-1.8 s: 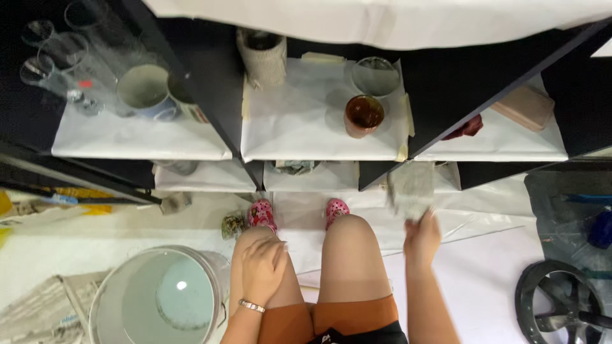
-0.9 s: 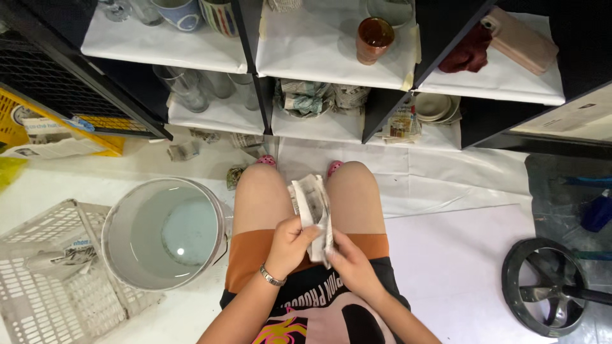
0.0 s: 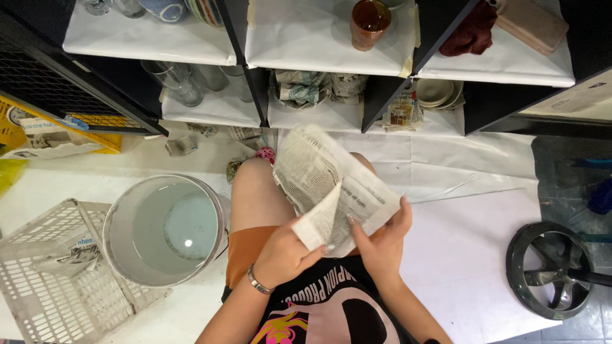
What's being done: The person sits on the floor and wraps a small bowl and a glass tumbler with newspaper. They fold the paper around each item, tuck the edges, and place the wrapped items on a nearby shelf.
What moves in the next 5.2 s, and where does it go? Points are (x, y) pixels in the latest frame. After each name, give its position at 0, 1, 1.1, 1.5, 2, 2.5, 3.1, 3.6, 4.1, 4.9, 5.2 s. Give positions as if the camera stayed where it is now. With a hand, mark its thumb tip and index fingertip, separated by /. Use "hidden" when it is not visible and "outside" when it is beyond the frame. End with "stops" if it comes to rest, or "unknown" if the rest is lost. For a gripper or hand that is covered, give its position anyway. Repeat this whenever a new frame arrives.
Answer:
newspaper sheet: (330, 191) (364, 220) (363, 207) (355, 203) (347, 198) (337, 206) (341, 206) (352, 200) (359, 188) (333, 207) (330, 207)
left hand: (324, 248)/(324, 233) (348, 225)/(349, 210) (352, 235)/(353, 222) (365, 250)/(369, 231) (383, 264)/(381, 219) (332, 281)/(333, 246) (350, 249)/(348, 219) (356, 261)/(360, 224) (357, 258)/(357, 214) (308, 210)/(312, 192) (223, 148)/(216, 133)
right hand: (356, 220)/(402, 194) (399, 219)/(387, 205) (401, 215)/(389, 200) (399, 197)/(396, 178) (356, 216)/(357, 192) (343, 235)/(355, 200) (352, 248)/(349, 216) (363, 168)/(359, 152) (301, 207)/(295, 188) (340, 201)/(349, 177) (337, 202)/(347, 178)

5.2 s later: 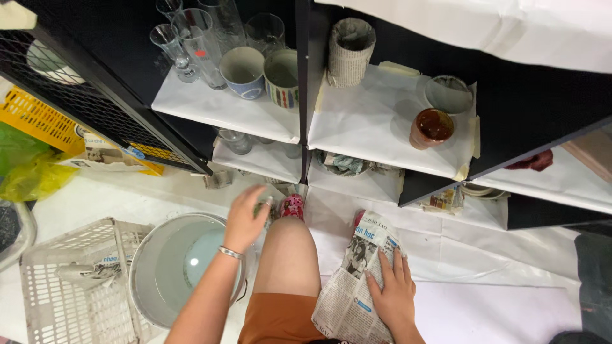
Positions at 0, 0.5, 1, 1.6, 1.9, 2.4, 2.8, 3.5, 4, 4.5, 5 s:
newspaper sheet: (360, 279) (357, 279) (356, 279) (365, 275) (369, 273) (373, 271) (368, 270) (367, 271) (369, 271) (359, 263) (373, 282)
small white bowl with colorful pattern: (484, 193) (484, 193) hidden hidden hidden hidden hidden hidden hidden (429, 270) (379, 293)
left hand: (269, 204)/(265, 188) (207, 84)/(195, 53) (205, 68)/(180, 35) (392, 334)/(391, 287) (389, 333)/(393, 286) (388, 334)/(391, 286) (388, 336)/(389, 289) (388, 332)/(390, 285) (391, 331)/(392, 286) (395, 337)/(403, 325) outside/(387, 342)
right hand: (368, 275)/(381, 251) (365, 274)/(378, 249) (362, 273)/(376, 250) (402, 264)/(403, 249) (426, 253)/(423, 241) (466, 200)/(469, 201) (468, 187)/(479, 181) (496, 175)/(499, 179) (524, 168)/(517, 176) (441, 284)/(431, 301) (389, 306)/(386, 327)

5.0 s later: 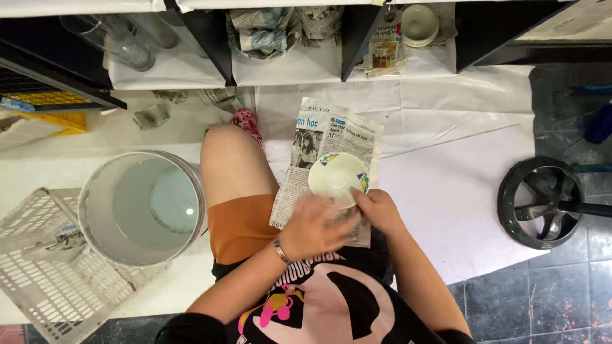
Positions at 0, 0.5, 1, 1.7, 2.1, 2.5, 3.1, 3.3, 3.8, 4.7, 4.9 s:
newspaper sheet: (325, 167) (334, 164) (333, 153) (334, 145) stops
small white bowl with colorful pattern: (338, 180) (331, 176) (331, 171) (328, 172) (330, 170) stops
left hand: (344, 236)/(349, 217) (316, 204)/(328, 191) (315, 205)/(321, 196) (304, 211)/(297, 204) (288, 209)/(276, 201) (321, 213)/(313, 213) (305, 188)/(315, 207) (310, 192)/(309, 204) (305, 182)/(307, 171) (295, 192)/(301, 179) (302, 188)/(312, 186)
right hand: (354, 191)/(356, 211) (361, 243)/(360, 219) (341, 185)/(344, 180) (336, 177)/(346, 180) (337, 176)/(349, 179) (338, 172)/(348, 174) (336, 174)/(343, 170) stops

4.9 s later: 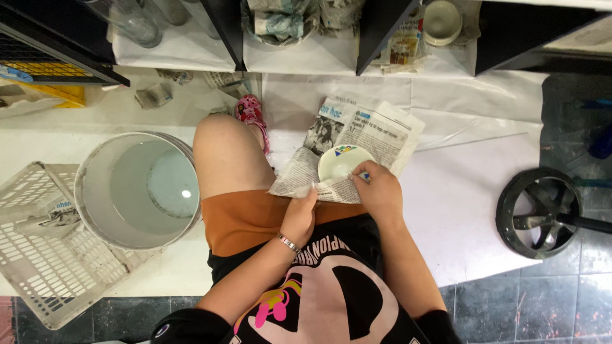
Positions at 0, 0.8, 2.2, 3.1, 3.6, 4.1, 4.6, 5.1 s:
newspaper sheet: (352, 147) (358, 145) (350, 145) (339, 148) (348, 145) (339, 149) (337, 154) (343, 157)
left hand: (312, 188)/(322, 186) (337, 190)/(328, 173) (339, 199)/(343, 189) (327, 194)/(333, 190) (326, 192)/(333, 189) (325, 194)/(330, 192) (328, 184)/(345, 162) (335, 191)/(349, 171)
right hand: (354, 177)/(359, 172) (352, 175)/(360, 174) (376, 182)/(367, 174) (347, 182)/(359, 168) (354, 172)/(385, 148) (361, 172)/(352, 153) (355, 179)/(347, 169) (350, 149)/(350, 123)

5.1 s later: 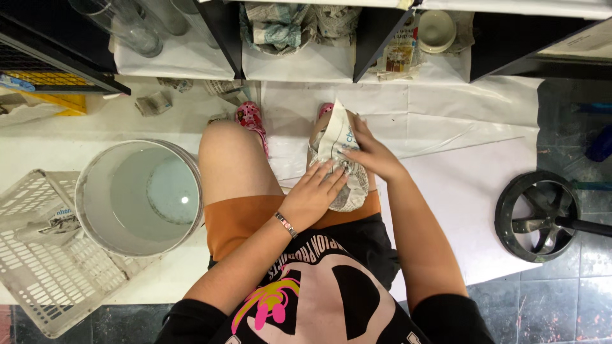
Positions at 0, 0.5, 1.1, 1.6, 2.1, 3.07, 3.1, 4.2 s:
newspaper sheet: (339, 161) (341, 180) (344, 183) (342, 179) (342, 173) (337, 174) (336, 173) (338, 204)
left hand: (332, 193)/(345, 174) (332, 198)/(348, 179) (325, 199)/(324, 200) (325, 195)/(326, 193) (342, 212)/(334, 191) (311, 158)/(310, 141) (311, 157)/(311, 139) (307, 179)/(320, 185)
right hand: (347, 152)/(346, 128) (346, 161)/(335, 145) (360, 231)/(340, 186) (347, 215)/(340, 189) (345, 204)/(341, 194) (346, 201)/(338, 196) (345, 203)/(337, 197) (372, 216)/(358, 206)

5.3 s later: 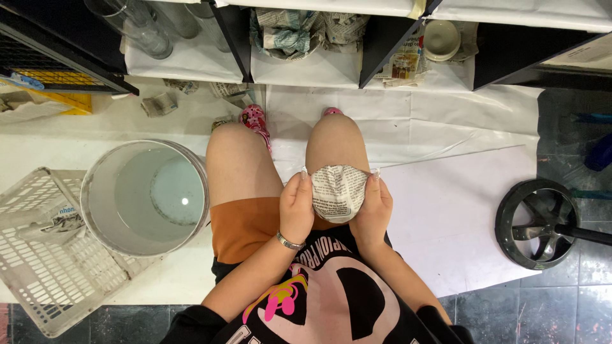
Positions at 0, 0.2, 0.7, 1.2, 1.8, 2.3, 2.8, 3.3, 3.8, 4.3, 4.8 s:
newspaper sheet: (338, 193) (338, 195) (333, 196) (331, 227) (329, 236) (332, 243) (330, 215) (328, 215) (329, 218) (331, 201) (339, 191)
left hand: (305, 176)/(317, 187) (303, 176)/(316, 189) (303, 182)/(315, 194) (315, 213)/(321, 195) (320, 207)/(318, 221) (327, 212)/(324, 224) (312, 191)/(315, 196) (323, 179)/(317, 185) (339, 181)/(326, 150) (298, 168)/(304, 148) (319, 184)/(319, 172)
right hand: (375, 177)/(357, 173) (370, 174)/(353, 171) (366, 175)/(349, 182) (355, 206)/(344, 212) (340, 217)/(337, 211) (336, 228)/(336, 235) (351, 197)/(336, 198) (349, 192)/(332, 196) (346, 191)/(334, 191) (362, 182)/(350, 173) (374, 180)/(361, 169)

